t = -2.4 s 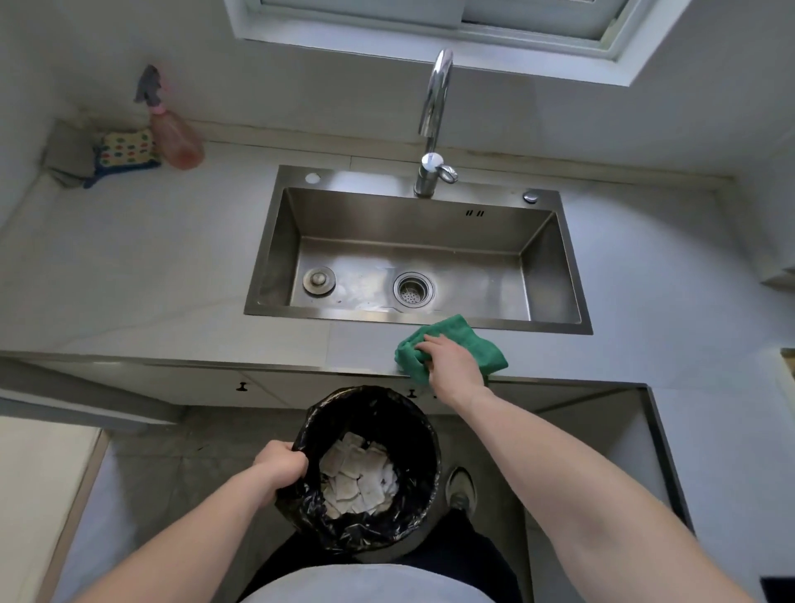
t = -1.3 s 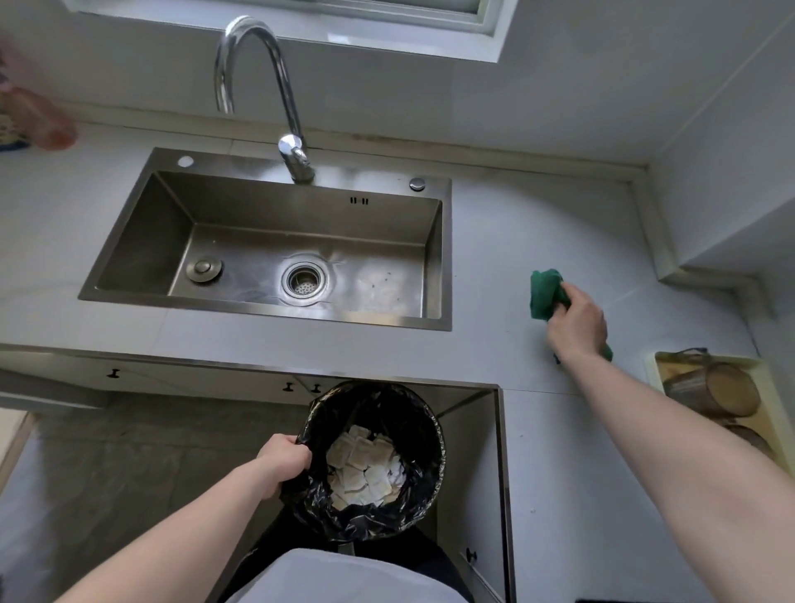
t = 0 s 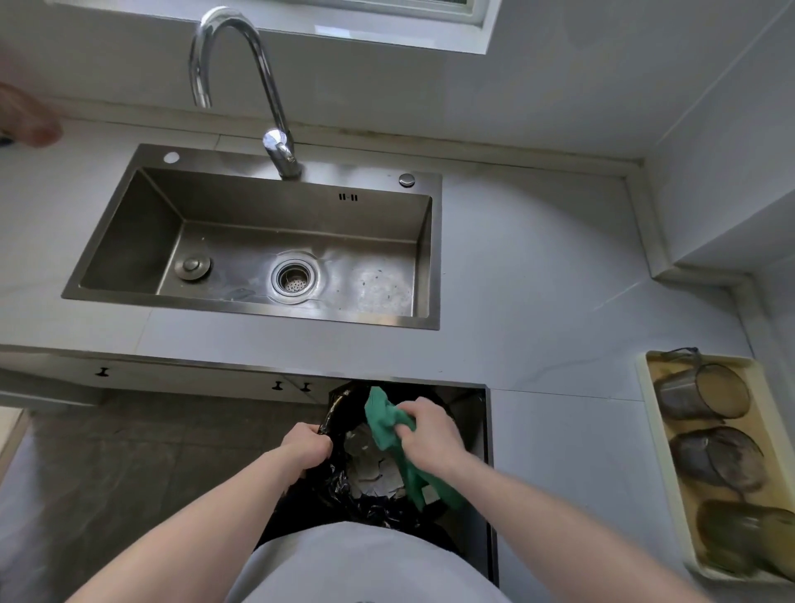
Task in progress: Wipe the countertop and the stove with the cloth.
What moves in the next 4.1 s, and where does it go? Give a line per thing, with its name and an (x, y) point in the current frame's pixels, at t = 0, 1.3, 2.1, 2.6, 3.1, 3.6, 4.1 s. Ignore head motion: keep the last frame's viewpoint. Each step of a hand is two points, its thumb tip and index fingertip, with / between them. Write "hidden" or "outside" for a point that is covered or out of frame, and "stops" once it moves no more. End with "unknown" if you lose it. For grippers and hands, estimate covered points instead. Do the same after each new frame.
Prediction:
green cloth: (402, 441) (560, 272) (460, 366) (482, 353) (597, 293) (583, 266) (498, 213)
trash bin with black liner: (370, 466) (390, 451) (392, 456) (393, 460) (393, 454) (398, 449) (396, 446)
right hand: (398, 419)/(389, 412) (543, 284)/(543, 268) (452, 387)/(431, 374) (491, 337)/(473, 322) (614, 285)/(606, 270) (587, 273)/(587, 265) (499, 217)/(489, 207)

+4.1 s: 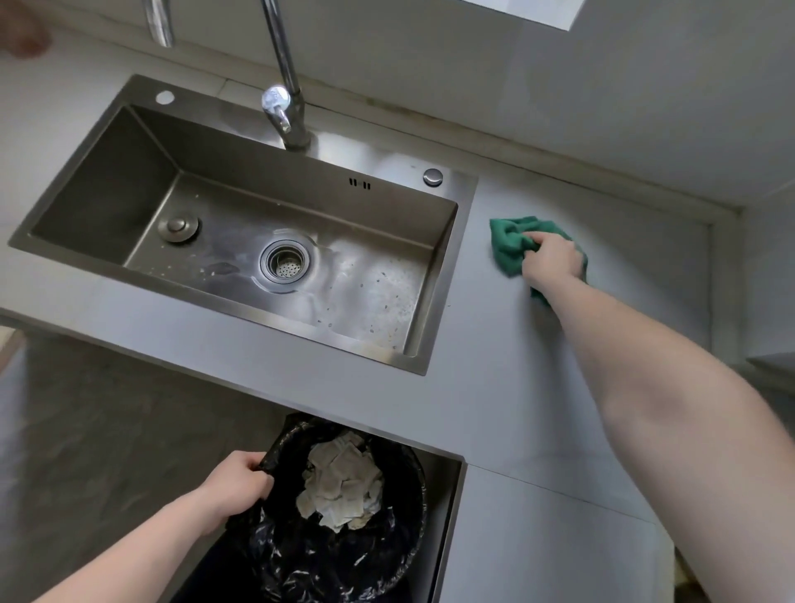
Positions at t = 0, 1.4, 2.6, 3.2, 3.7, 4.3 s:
green cloth: (532, 246) (473, 458) (333, 550) (590, 557) (430, 572) (585, 585)
trash bin with black liner: (338, 507) (346, 521) (353, 530) (345, 530) (347, 530) (352, 533)
left hand: (256, 493)/(269, 493) (267, 499)/(276, 504) (285, 503)/(293, 509) (268, 507)/(280, 511) (280, 507)/(289, 511) (276, 507)/(286, 509)
right hand: (532, 252)/(523, 235) (500, 452)/(491, 416) (367, 537)/(357, 510) (611, 575)/(613, 545) (430, 581)/(429, 566) (602, 585)/(605, 574)

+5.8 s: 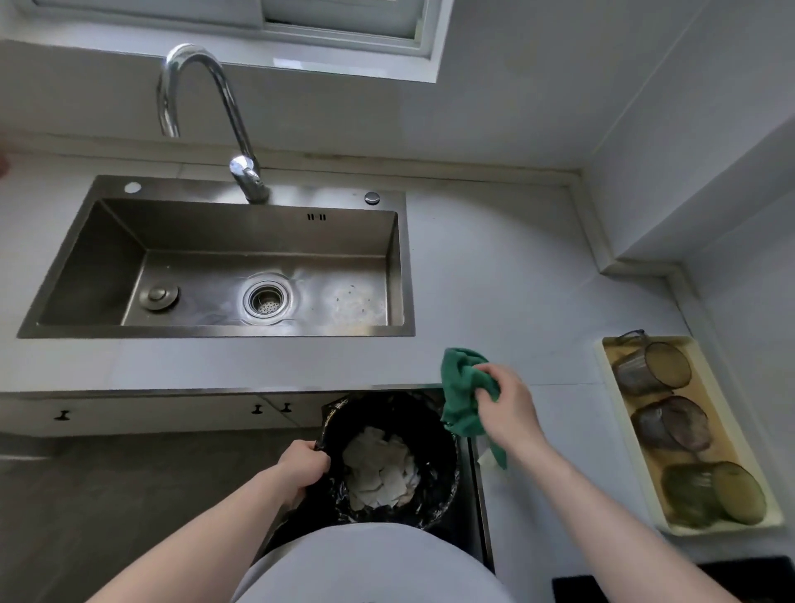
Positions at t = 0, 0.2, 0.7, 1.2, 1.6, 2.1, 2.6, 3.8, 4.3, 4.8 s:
green cloth: (465, 398) (540, 402) (531, 467) (434, 534) outside outside outside outside outside outside
trash bin with black liner: (386, 464) (387, 467) (387, 490) (376, 506) (365, 540) outside outside outside outside outside
left hand: (322, 468)/(332, 470) (320, 471)/(331, 472) (330, 465)/(342, 469) (330, 464)/(340, 471) (322, 481)/(334, 486) (327, 546)/(336, 554) outside outside outside outside
right hand: (482, 388)/(471, 373) (554, 409)/(549, 393) (527, 484)/(529, 466) (453, 542)/(452, 518) outside outside outside outside outside outside

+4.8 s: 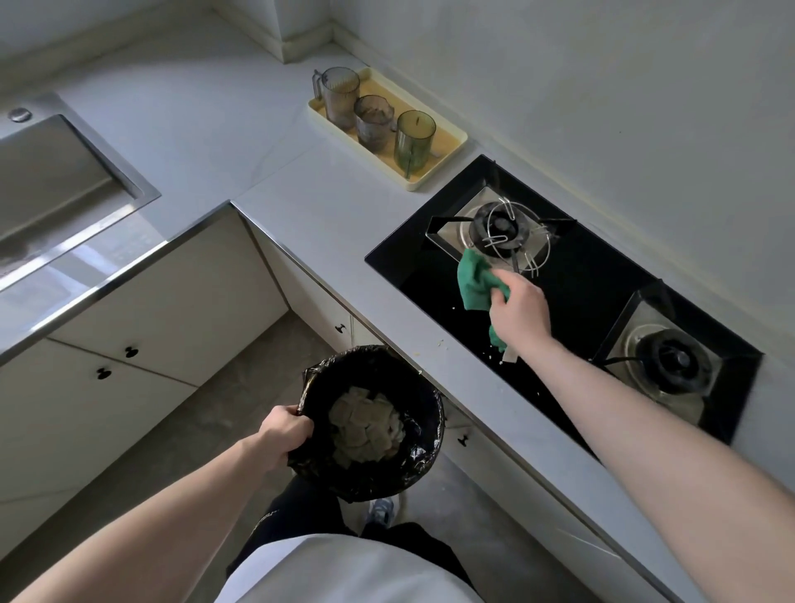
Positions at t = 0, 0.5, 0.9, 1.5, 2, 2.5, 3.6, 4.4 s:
green cloth: (484, 292) (449, 324) (382, 424) (562, 332) (556, 354) (459, 402) (503, 344) (408, 404)
trash bin with black liner: (369, 424) (369, 422) (370, 423) (376, 428) (380, 438) (388, 446) (392, 444) (379, 448)
left hand: (305, 434)/(318, 429) (305, 432)/(317, 428) (307, 432)/(319, 429) (313, 442)/(322, 438) (318, 449)/(327, 444) (329, 450)/(339, 446) (327, 449)/(338, 444) (320, 450)/(333, 445)
right hand: (498, 292)/(487, 274) (440, 335)/(435, 314) (399, 412)/(386, 393) (571, 318)/(571, 305) (541, 371)/(541, 375) (448, 422)/(430, 405) (495, 349)/(485, 334) (432, 400)/(417, 380)

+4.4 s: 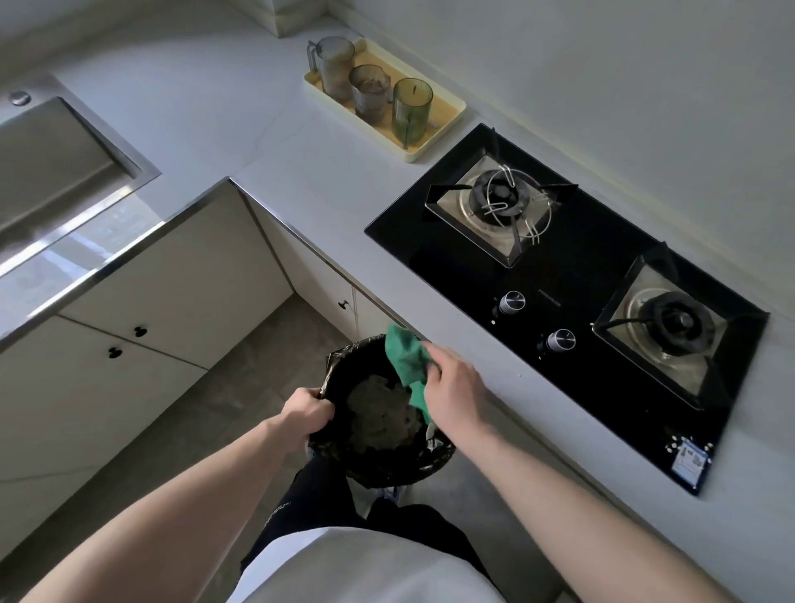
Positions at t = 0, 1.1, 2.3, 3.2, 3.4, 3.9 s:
green cloth: (410, 367) (465, 414) (616, 461) (704, 459) (627, 471) (616, 462)
trash bin with black liner: (384, 413) (389, 415) (478, 497) (520, 525) (524, 525) (512, 518)
left hand: (326, 415)/(338, 410) (337, 395)/(343, 398) (416, 510)/(423, 506) (457, 525)/(466, 526) (461, 524)/(468, 524) (447, 522)/(454, 522)
right hand: (434, 362)/(419, 344) (483, 406)/(473, 385) (635, 451)/(620, 433) (694, 463)/(688, 440) (621, 481)/(608, 457) (632, 454)/(617, 435)

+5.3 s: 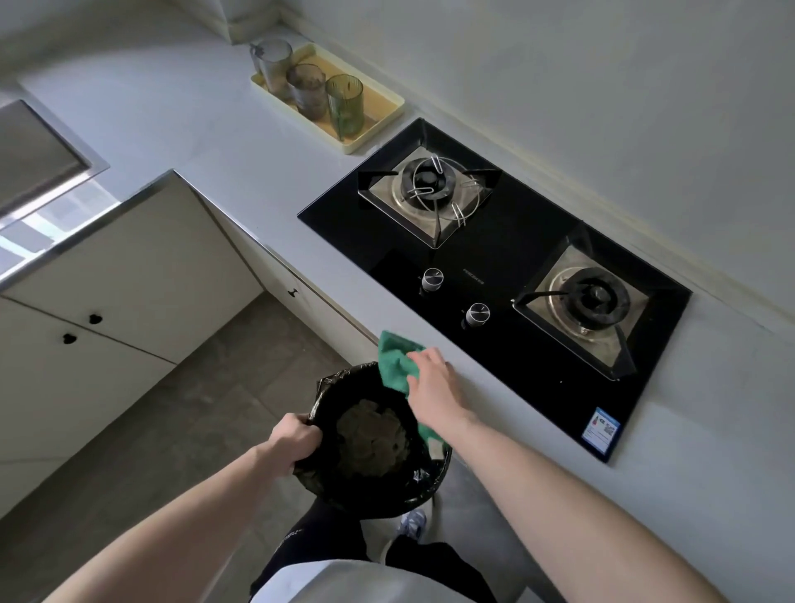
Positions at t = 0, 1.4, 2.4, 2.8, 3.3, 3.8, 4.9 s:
green cloth: (405, 373) (436, 491) (599, 388) (610, 483) (739, 414) (697, 439) (654, 417)
trash bin with black liner: (374, 440) (374, 474) (479, 526) (481, 534) (483, 545) (493, 553) (517, 562)
left hand: (312, 442)/(323, 440) (321, 451)/(328, 454) (413, 521)/(418, 521) (418, 532)/(424, 535) (420, 553)/(427, 550) (431, 558)/(437, 559) (449, 557)/(459, 557)
right hand: (412, 376)/(409, 356) (440, 465)/(441, 445) (579, 400)/(574, 367) (623, 497)/(595, 474) (757, 412)/(765, 385) (683, 453)/(677, 422) (669, 428)/(650, 403)

